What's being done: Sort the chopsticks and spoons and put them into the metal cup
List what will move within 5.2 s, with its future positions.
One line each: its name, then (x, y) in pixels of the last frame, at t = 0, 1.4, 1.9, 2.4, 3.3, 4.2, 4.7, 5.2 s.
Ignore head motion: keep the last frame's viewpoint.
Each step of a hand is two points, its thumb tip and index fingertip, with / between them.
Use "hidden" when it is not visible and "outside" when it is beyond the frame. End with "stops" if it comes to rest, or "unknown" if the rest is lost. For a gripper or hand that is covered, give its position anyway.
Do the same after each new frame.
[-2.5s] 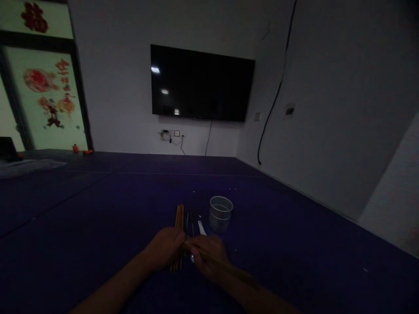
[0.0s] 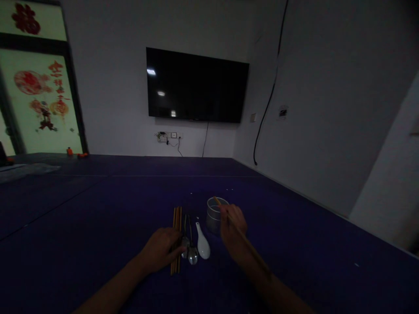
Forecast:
pair of wooden chopsticks: (244, 238) (227, 197) (230, 198) (233, 201) (236, 198) stops
left hand: (185, 248)/(182, 243) (182, 237)/(181, 241) (181, 238)/(180, 239) (180, 240)/(180, 239) (176, 226)/(170, 235) (175, 230)/(169, 237) (173, 232)/(168, 237) (172, 232)/(168, 237)
right hand: (223, 210)/(216, 211) (222, 179)/(218, 193) (224, 179)/(227, 184) (235, 176)/(243, 173) (186, 245)/(185, 243) (182, 249)/(188, 248) stops

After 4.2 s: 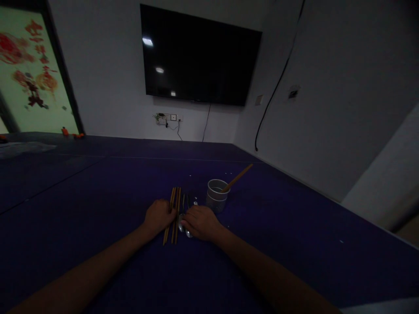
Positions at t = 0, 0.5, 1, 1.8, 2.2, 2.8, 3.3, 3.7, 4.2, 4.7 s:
pair of wooden chopsticks: (169, 215) (166, 216) (165, 217) (174, 198) (196, 214) (199, 215) (197, 213) (191, 208) (191, 208) (208, 215)
left hand: (174, 209)/(168, 214) (172, 209)/(168, 214) (171, 210)/(167, 214) (171, 203)/(171, 208) (182, 226)/(184, 225) (183, 227)/(184, 227) (184, 225)/(184, 225) (184, 223)/(188, 219) (184, 223)/(189, 218) (185, 221)/(184, 219)
right hand: (180, 224)/(186, 223) (180, 223)/(187, 223) (181, 223)/(187, 224) (183, 219)/(182, 211) (182, 227)/(178, 211) (185, 222)/(180, 219) (188, 217)/(184, 216) (184, 215)/(180, 217) (184, 215)/(180, 219) (189, 219)/(182, 216)

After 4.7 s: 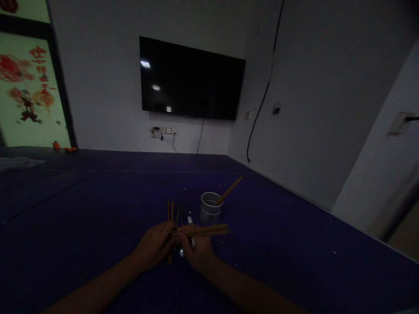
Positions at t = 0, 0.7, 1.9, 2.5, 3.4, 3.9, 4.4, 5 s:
pair of wooden chopsticks: (202, 231) (249, 191) (228, 193) stops
left hand: (178, 239)/(178, 237) (173, 229)/(174, 227) (174, 231)/(174, 234) (174, 231)/(174, 235) (171, 228)/(172, 234) (169, 231)/(176, 231) (169, 231)/(172, 237) (170, 230)/(172, 237)
right hand: (182, 236)/(175, 234) (231, 194)/(225, 194) (225, 193)/(229, 187) (225, 206)/(223, 193) (175, 246)/(178, 246) stops

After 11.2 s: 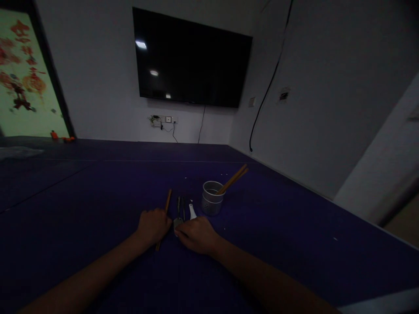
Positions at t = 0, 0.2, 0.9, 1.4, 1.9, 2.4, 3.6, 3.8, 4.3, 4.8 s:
pair of wooden chopsticks: (164, 219) (165, 219) (167, 200) (205, 211) (254, 189) (227, 181) (224, 177) stops
left hand: (168, 219)/(163, 222) (167, 219)/(163, 222) (166, 208)/(164, 215) (182, 225)/(179, 229) (172, 211)/(171, 217) (175, 217)/(172, 223) (177, 218)/(174, 224) (176, 218)/(174, 224) (182, 227)/(180, 221) (181, 222)/(177, 224)
right hand: (177, 234)/(181, 235) (177, 233)/(181, 235) (179, 227)/(180, 228) (184, 219)/(179, 222) (234, 186)/(223, 188) (222, 183)/(222, 191) (230, 181)/(242, 177) (233, 178)/(254, 173) (184, 224)/(186, 225) (184, 221)/(186, 225)

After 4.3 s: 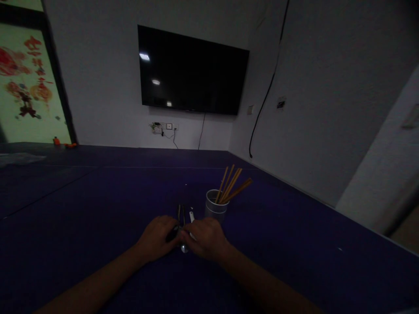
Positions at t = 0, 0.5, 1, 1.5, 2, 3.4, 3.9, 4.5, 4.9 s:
metal spoon: (179, 224) (174, 226) (167, 219) (183, 222) (184, 224) (229, 196) (224, 198) (221, 195) (220, 194)
left hand: (182, 236)/(179, 230) (181, 231)/(176, 234) (174, 230)/(170, 231) (173, 228)/(178, 230) (175, 230)/(168, 233) (177, 228)/(178, 225) (177, 229)/(177, 231) (177, 230)/(178, 235) (177, 230)/(177, 235)
right hand: (184, 233)/(186, 234) (184, 230)/(186, 234) (185, 229)/(187, 234) (188, 223)/(186, 226) (188, 224)/(188, 230) (220, 195)/(221, 207) (223, 195)/(219, 197) (209, 205)/(205, 203) (212, 202)/(216, 193)

